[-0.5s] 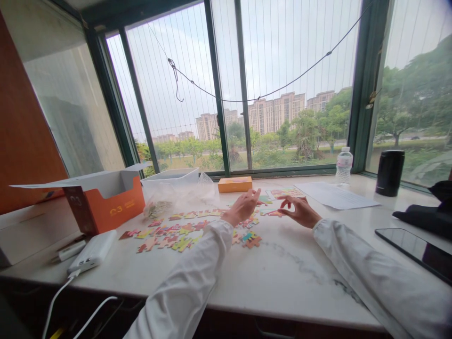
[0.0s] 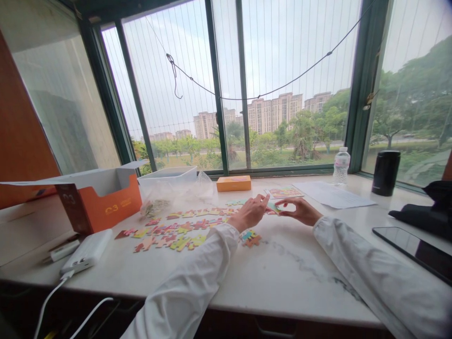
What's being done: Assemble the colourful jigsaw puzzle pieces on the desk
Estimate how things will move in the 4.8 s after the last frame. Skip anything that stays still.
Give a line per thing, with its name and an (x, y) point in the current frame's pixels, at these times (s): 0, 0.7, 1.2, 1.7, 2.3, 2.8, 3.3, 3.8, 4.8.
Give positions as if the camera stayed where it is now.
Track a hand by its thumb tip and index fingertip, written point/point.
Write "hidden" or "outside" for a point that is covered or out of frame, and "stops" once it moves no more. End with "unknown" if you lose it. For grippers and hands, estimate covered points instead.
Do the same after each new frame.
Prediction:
green jigsaw piece: (272, 205) (271, 205) (291, 204) (287, 209) stops
left hand: (266, 208)/(272, 196) (269, 208)/(269, 195) (259, 215)/(269, 214) (258, 218)/(265, 219) (258, 217)/(266, 217) (256, 215)/(262, 216) (252, 211)/(259, 208) (230, 207)/(229, 202) (240, 198)/(238, 187)
right hand: (279, 213)/(276, 205) (280, 212)/(275, 205) (299, 207)/(293, 205) (295, 212)/(289, 210) (294, 211)/(289, 209) (295, 207)/(290, 204) (295, 206)/(292, 205) (284, 210)/(282, 209) (283, 208)/(280, 204)

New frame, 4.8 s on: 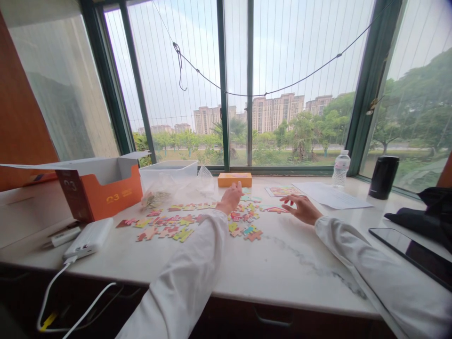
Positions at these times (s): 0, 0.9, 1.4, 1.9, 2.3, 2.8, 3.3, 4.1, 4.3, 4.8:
green jigsaw piece: (239, 189) (277, 203) (289, 206) (300, 209) (299, 208) (301, 208) (301, 208) hidden hidden hidden
green jigsaw piece: hidden hidden hidden hidden hidden hidden hidden (243, 199) (244, 200) (247, 188)
left hand: (242, 194)/(240, 183) (271, 204)/(276, 191) (263, 208)/(264, 209) (264, 210)/(265, 211) (265, 210)/(265, 210) (256, 207)/(262, 205) (247, 204)/(251, 202) (243, 201)/(241, 194) (243, 202)/(242, 195) (244, 194)/(243, 182)

